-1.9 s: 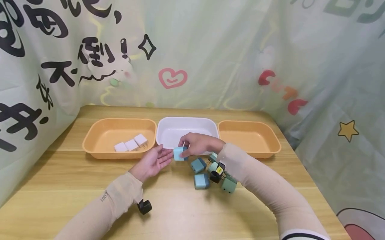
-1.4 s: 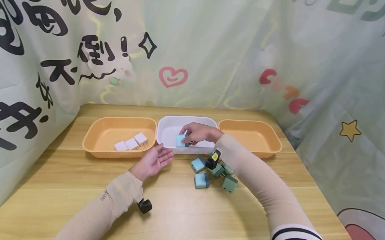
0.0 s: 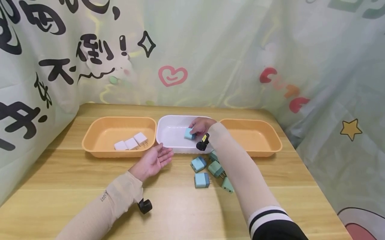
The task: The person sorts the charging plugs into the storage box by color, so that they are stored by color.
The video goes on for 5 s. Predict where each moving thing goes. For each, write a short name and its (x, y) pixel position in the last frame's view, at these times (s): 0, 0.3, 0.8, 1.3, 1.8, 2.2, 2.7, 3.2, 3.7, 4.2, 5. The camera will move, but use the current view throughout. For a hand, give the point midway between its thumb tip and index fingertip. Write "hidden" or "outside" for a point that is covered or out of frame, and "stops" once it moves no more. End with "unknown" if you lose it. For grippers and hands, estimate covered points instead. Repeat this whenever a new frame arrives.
blue charging plug: (199, 164) (199, 164) (199, 164) (199, 164) (199, 164) (199, 164) (197, 164) (196, 164) (197, 168) (197, 167) (194, 154)
right hand: (192, 133) (193, 132) (194, 130) (195, 129) (196, 133) (196, 149) (197, 162) (197, 163) (198, 169) (198, 165) (194, 152)

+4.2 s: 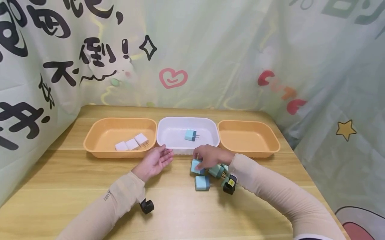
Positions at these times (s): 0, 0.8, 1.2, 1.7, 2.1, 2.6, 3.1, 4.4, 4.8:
blue charging plug: (197, 167) (194, 154) (191, 147) (186, 139) (181, 137) (176, 137) stops
right hand: (197, 165) (194, 152) (191, 144) (186, 136) (182, 136) (178, 134) (174, 133) (186, 127) (190, 136)

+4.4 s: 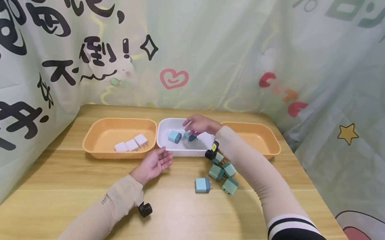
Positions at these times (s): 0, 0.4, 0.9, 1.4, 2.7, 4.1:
blue charging plug: (202, 185) (202, 185) (202, 185) (202, 185) (203, 182) (192, 142)
right hand: (187, 128) (191, 138) (197, 153) (199, 177) (201, 183) (191, 141)

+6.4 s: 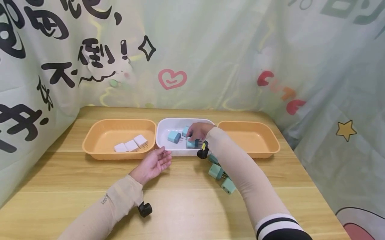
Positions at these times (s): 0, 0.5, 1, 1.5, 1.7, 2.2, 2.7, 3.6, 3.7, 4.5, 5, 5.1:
left hand: (168, 148) (168, 149) (173, 152) (188, 159) (196, 162) (208, 164) (213, 167) (218, 169) stops
right hand: (190, 140) (193, 135) (214, 119) (264, 119) (278, 126) (280, 139) (279, 143) stops

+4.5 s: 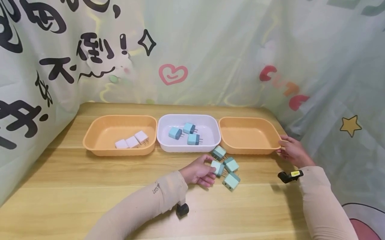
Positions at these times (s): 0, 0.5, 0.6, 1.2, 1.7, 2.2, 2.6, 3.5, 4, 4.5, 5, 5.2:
green charging plug: (217, 168) (218, 170) (217, 170) (217, 168) (216, 167) (217, 168) (217, 169) (225, 161) (233, 148) (239, 136) stops
left hand: (219, 165) (220, 167) (220, 168) (219, 165) (219, 167) (221, 168) (221, 168) (230, 159) (237, 145) (243, 133) (245, 127) (244, 125)

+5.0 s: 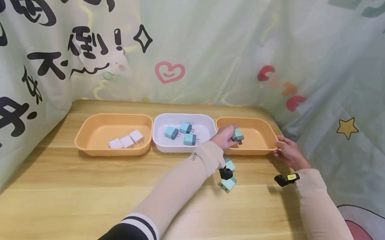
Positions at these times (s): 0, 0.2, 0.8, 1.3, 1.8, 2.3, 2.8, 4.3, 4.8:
green charging plug: (230, 165) (230, 165) (230, 165) (230, 165) (230, 165) (230, 165) (231, 168) (236, 158) (243, 142)
left hand: (243, 127) (241, 126) (235, 120) (230, 123) (235, 138) (240, 155) (235, 168) (239, 158) (246, 140)

